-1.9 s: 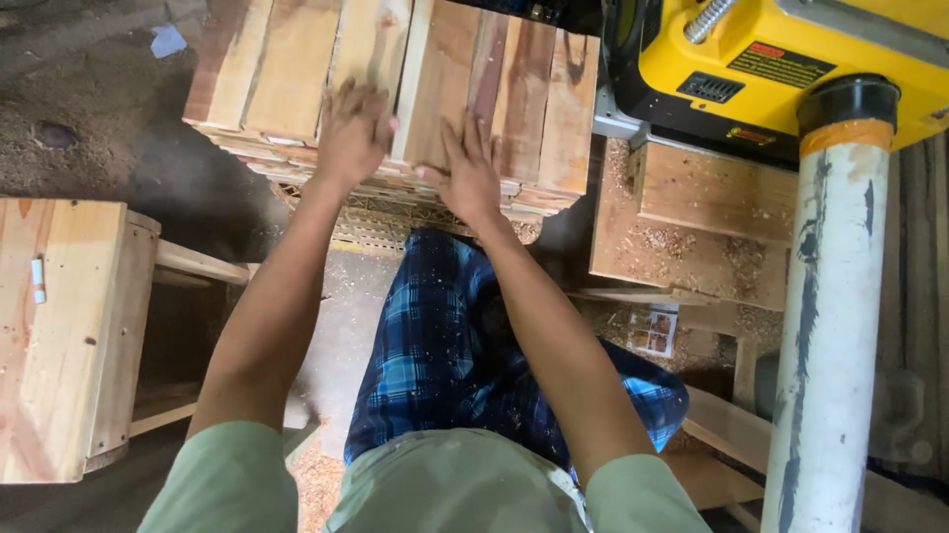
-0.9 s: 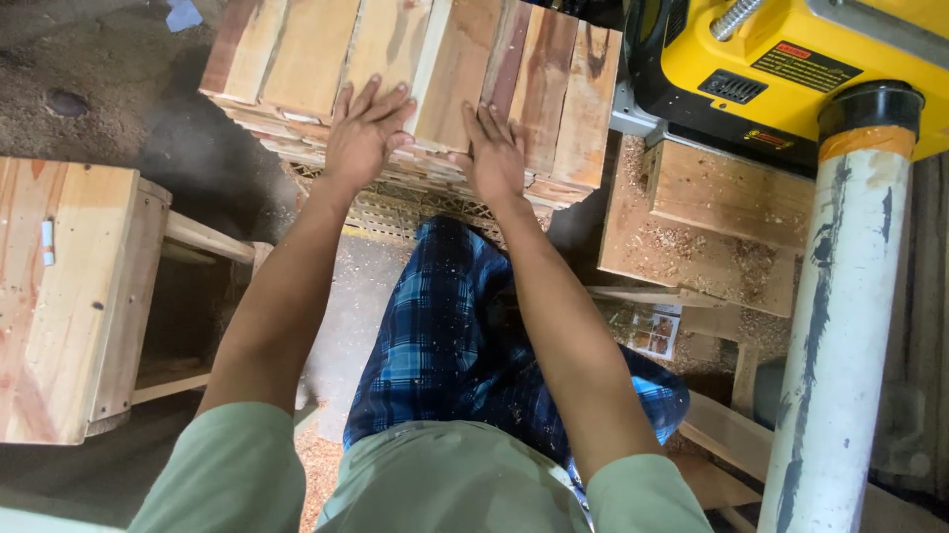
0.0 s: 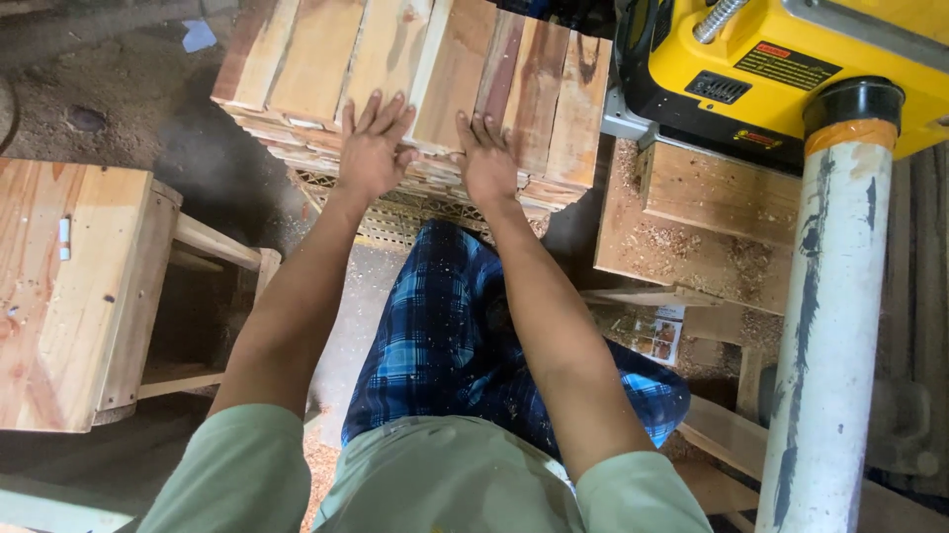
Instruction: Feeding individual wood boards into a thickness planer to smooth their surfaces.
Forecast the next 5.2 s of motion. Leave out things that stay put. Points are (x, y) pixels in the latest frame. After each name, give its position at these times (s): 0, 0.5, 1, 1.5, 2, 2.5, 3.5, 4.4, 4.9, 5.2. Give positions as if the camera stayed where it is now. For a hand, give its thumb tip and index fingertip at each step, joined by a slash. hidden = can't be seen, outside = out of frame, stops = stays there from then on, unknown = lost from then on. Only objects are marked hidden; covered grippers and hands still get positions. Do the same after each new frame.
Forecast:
left hand: (418, 148)/(420, 109) (436, 164)/(430, 121) (435, 164)/(429, 122) (448, 143)/(437, 112) (565, 174)/(564, 146) (642, 236)/(666, 205) (644, 178)/(665, 163) (651, 217)/(653, 211) stops
right hand: (450, 158)/(459, 112) (456, 165)/(460, 123) (459, 169)/(461, 126) (459, 177)/(464, 125) (584, 201)/(608, 173) (668, 238)/(695, 218) (761, 181)/(742, 204) (662, 232)/(671, 211) (671, 233)/(680, 213) (668, 232)/(679, 215)

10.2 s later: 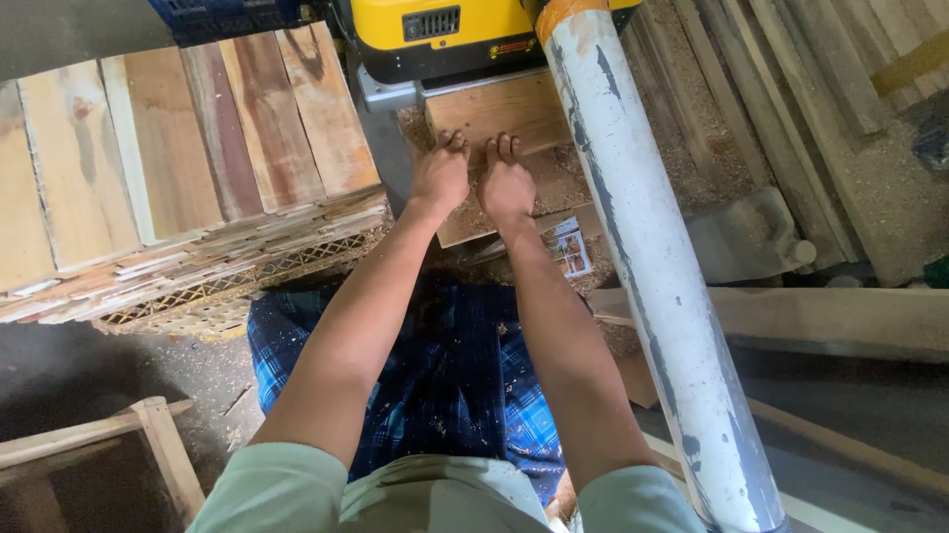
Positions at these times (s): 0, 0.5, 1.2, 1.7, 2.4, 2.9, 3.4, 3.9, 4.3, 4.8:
pale wood board with a dark stripe: hidden hidden hidden hidden (470, 78) (470, 78) (470, 78) (487, 92) (502, 94) (489, 160)
left hand: (454, 181)/(462, 156) (457, 179)/(464, 152) (454, 181)/(461, 159) (457, 179)/(466, 150) (454, 183)/(459, 157) (451, 181)/(460, 155) (453, 172)/(461, 149) (462, 127)/(463, 93) (476, 155)/(474, 125) (454, 209)/(453, 203)
right hand: (491, 178)/(494, 148) (491, 177)/(494, 148) (491, 182)/(494, 152) (492, 181)/(494, 152) (491, 181)/(492, 147) (493, 184)/(493, 151) (492, 164)/(492, 140) (495, 120)/(506, 103) (500, 142)/(499, 131) (511, 189)/(515, 182)

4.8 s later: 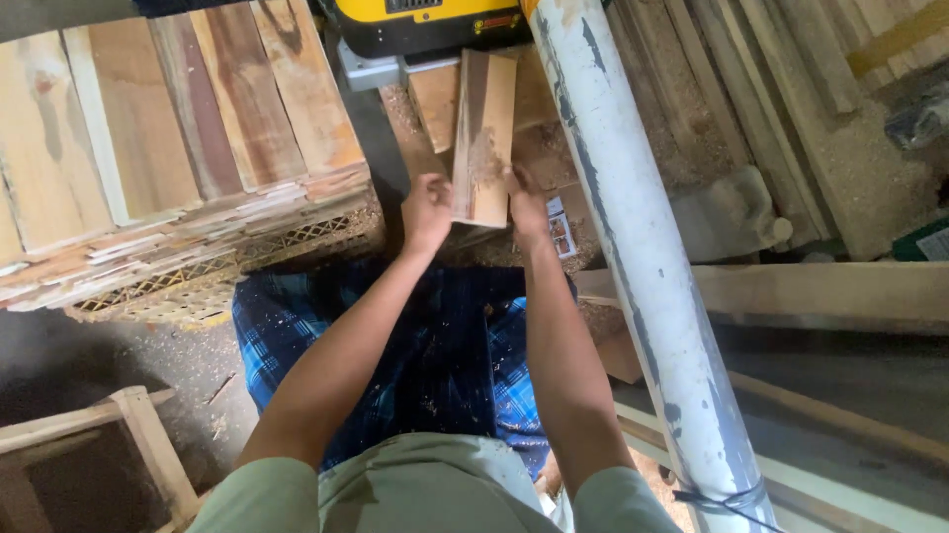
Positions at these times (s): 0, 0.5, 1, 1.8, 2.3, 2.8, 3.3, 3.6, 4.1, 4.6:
pale wood board with a dark stripe: (483, 138) (478, 103) (468, 134) (459, 124) (374, 118) (193, 125) (187, 117) (181, 113) (185, 114) (190, 118)
left hand: (447, 189)/(445, 183) (446, 160)/(445, 144) (447, 155)/(443, 132) (434, 157)/(436, 144) (348, 146)/(349, 137) (234, 188)/(213, 160) (223, 217)/(204, 164) (234, 207)/(202, 162) (232, 206)/(208, 166) (232, 205)/(208, 168)
right hand: (504, 167)/(507, 161) (484, 159)/(492, 131) (490, 152)/(494, 123) (482, 160)/(482, 143) (394, 185)/(422, 140) (254, 157)/(264, 115) (268, 206)/(238, 158) (262, 205)/(234, 156) (260, 203)/(243, 142) (258, 203)/(240, 144)

